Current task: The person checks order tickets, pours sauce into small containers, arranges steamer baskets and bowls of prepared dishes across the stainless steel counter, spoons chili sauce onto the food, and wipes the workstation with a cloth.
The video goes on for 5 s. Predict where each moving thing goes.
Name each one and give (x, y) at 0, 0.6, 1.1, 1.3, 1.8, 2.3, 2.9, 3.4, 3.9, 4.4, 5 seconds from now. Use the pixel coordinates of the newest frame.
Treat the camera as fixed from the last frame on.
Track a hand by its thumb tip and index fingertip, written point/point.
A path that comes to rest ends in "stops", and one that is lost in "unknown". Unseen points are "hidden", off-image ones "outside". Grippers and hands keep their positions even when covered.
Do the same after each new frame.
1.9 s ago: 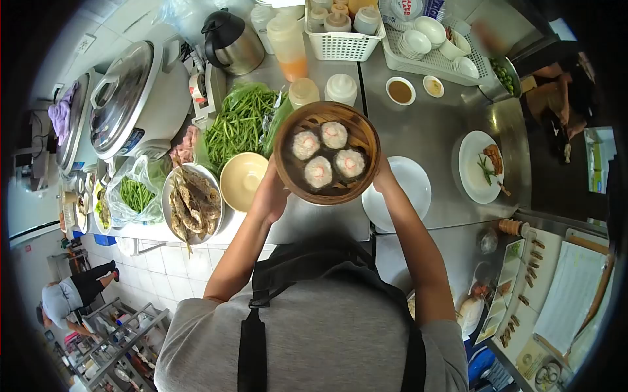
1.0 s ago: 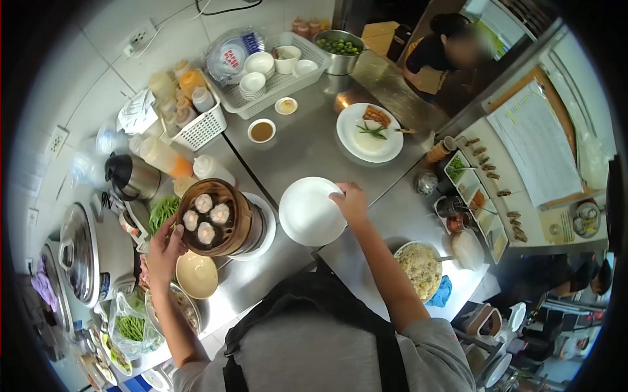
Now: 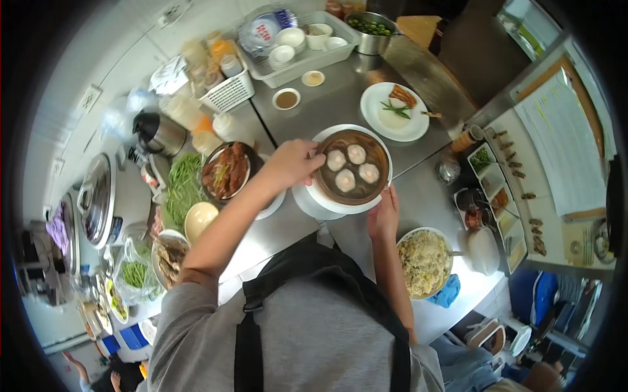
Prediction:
bamboo steamer of dumplings: (351, 168) (412, 176) (412, 176) (412, 176) (412, 176) (394, 146) (403, 137) (430, 120) (427, 114) stops
white plate: (349, 170) (402, 189) (394, 189) (394, 189) (393, 182) (383, 158) (396, 146) (425, 127) (423, 118) stops
plate of rice, pork and greens: (394, 112) (395, 112) (407, 82) (409, 80) (409, 80) (409, 80) (409, 80) (403, 80) (395, 69) stops
wooden clothespin: hidden hidden hidden hidden hidden (424, 143) (450, 108) stops
whitish squeeze bottle: (234, 128) (234, 128) (234, 128) (234, 128) (234, 128) (234, 128) (234, 128) (234, 128) (234, 128) (233, 131) (395, 80)
left hand: (323, 156)/(319, 157) (372, 114)/(371, 113) (383, 93)/(379, 91) (389, 130)/(389, 129) (385, 151)/(388, 149) (370, 130)/(374, 127) (378, 120)/(381, 118) (390, 97)/(396, 88) (353, 72)/(343, 69) (230, 135)/(229, 112) (215, 112)/(217, 82)
right hand: (386, 185)/(382, 176) (436, 186)/(431, 180) (514, 181)/(518, 183) (516, 178)/(520, 179) (517, 165)/(514, 164) (429, 137)/(431, 137) (417, 163)/(426, 167) (418, 145)/(433, 155) (388, 153)/(386, 154) (288, 139)/(292, 121) (385, 103)/(409, 76)

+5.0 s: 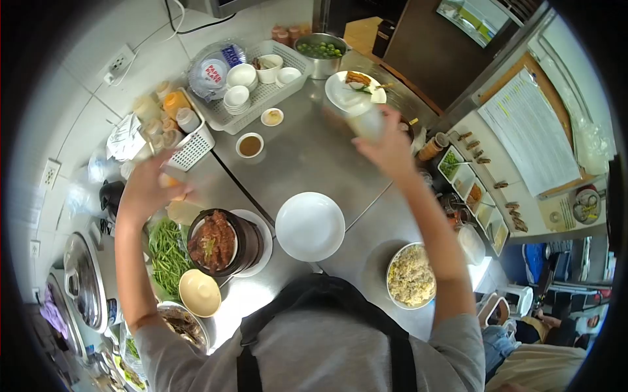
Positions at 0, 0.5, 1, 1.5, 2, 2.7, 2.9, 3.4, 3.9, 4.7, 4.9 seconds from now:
whitish squeeze bottle: (363, 116) (424, 135) (438, 141) (305, 138) (195, 182) stops
yellowish squeeze bottle of dark sauce: (184, 212) (186, 200) (181, 188) stops
paper order ticket: hidden hidden hidden hidden hidden hidden outside (91, 160) (134, 133) hidden hidden
dark steamer of chicken feet: (215, 242) (215, 242) (215, 242) (215, 242) (215, 242) (215, 242) (215, 242) (215, 242) (215, 242) (209, 249) (198, 250)
left hand: (190, 191)/(183, 155) (184, 204)/(172, 186) (172, 195)/(151, 170) (142, 222)/(128, 207) (137, 257)/(130, 250) (139, 240)/(131, 234) (158, 231)/(145, 214) (92, 161)/(80, 154) (119, 124)/(112, 125) (212, 281)/(183, 243) (204, 284)/(173, 241)
right hand: (359, 144)/(379, 111) (422, 135)/(411, 123) (432, 148)/(426, 128) (292, 156)/(306, 128) (195, 198)/(193, 159) outside (223, 2)/(237, 1) (252, 172)/(249, 162) (311, 215)/(311, 210) (239, 270)/(225, 214) (236, 270)/(218, 210)

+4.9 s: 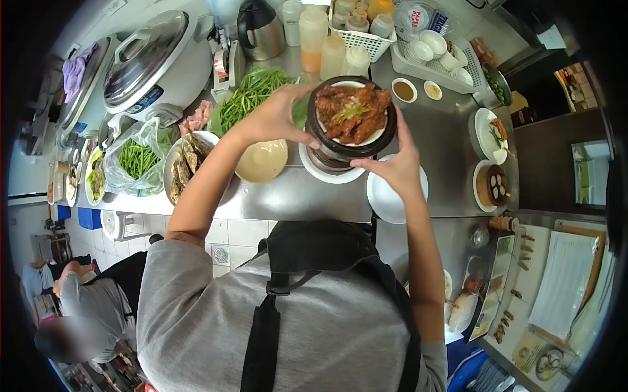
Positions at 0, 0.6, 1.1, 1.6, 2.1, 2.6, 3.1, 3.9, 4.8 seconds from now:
white plate: (395, 191) (395, 191) (395, 191) (401, 197) (416, 211) stops
dark steamer of chicken feet: (351, 116) (417, 192) (411, 188) (409, 192) (424, 210) stops
brown steamer of chicken feet: (334, 159) (334, 159) (334, 159) (334, 159) (334, 159) (334, 159) (334, 159) (331, 138) (409, 122)
left hand: (316, 147)/(322, 87) (392, 212)/(407, 158) (384, 200)/(396, 160) (366, 191)/(392, 164) (295, 133)/(314, 102) (315, 82)/(331, 57) (274, 115)/(279, 90) (314, 165)/(313, 111) (382, 138)/(392, 88)
right hand: (356, 164)/(396, 107) (412, 225)/(446, 182) (411, 213)/(437, 186) (421, 212)/(424, 204) (443, 226)/(448, 216) unknown

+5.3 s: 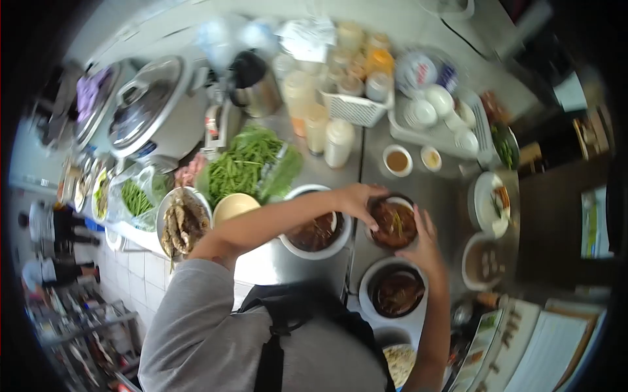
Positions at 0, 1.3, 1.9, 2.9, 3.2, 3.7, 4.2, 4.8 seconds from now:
whitish squeeze bottle: (339, 143) (355, 132) (359, 240) (444, 234) (442, 270) (444, 323) (395, 170) (348, 126)
left hand: (370, 227)/(382, 194) (180, 254)/(173, 246) (272, 280)/(276, 271) (301, 256)/(286, 239) (304, 249)/(288, 230) (296, 268)/(286, 242) (258, 230)/(257, 210) (220, 187)/(221, 175)
right hand: (401, 252)/(420, 205) (334, 142)/(361, 118) (362, 242)/(344, 221) (445, 232)/(437, 217) (443, 276)/(444, 254) (447, 324)/(446, 309) (378, 181)/(411, 158) (303, 149)/(339, 128)

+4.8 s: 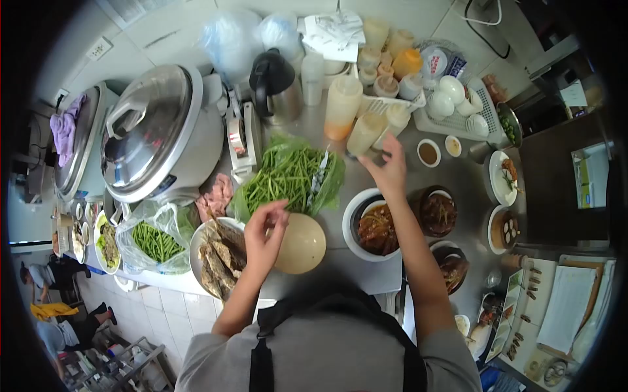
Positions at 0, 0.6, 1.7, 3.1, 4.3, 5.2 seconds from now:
yellowish squeeze bottle of dark sauce: (366, 134) (430, 215) (465, 227) (500, 285) (377, 157) (373, 155)
left hand: (285, 217)/(283, 203) (284, 226)/(283, 213) (324, 267)/(330, 258) (382, 303)/(386, 296) (339, 246)/(340, 238) (489, 314)/(499, 298)
right hand: (360, 159)/(389, 133) (429, 236)/(442, 207) (468, 241)/(475, 220) (494, 288)/(492, 277) (400, 188)/(427, 168) (506, 315)/(505, 313)

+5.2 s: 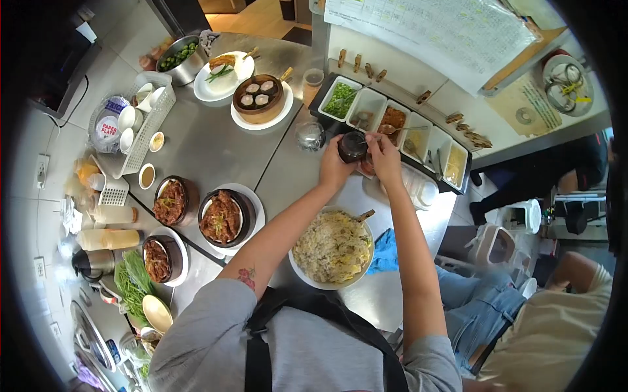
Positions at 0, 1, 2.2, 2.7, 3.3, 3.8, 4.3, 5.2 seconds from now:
glass jar of chili sauce: (352, 148) (199, 209) (122, 263) (123, 278) (129, 291) (129, 294) (161, 268) (189, 233)
metal spoon: hidden (210, 198) (107, 258) (115, 283) (130, 259) (120, 287) (171, 260) (207, 226)
left hand: (361, 162)/(343, 136) (221, 217)/(194, 194) (139, 265)/(119, 255) (140, 277)/(120, 269) (145, 290)/(126, 283) (146, 293)/(126, 284) (180, 273)/(154, 254) (210, 242)/(185, 218)
right hand: (369, 138)/(371, 136) (221, 184)/(221, 187) (110, 255)/(110, 254) (113, 276)/(116, 275) (129, 249)/(133, 251) (126, 288)/(125, 288) (174, 248)/(177, 250) (229, 236)/(225, 230)

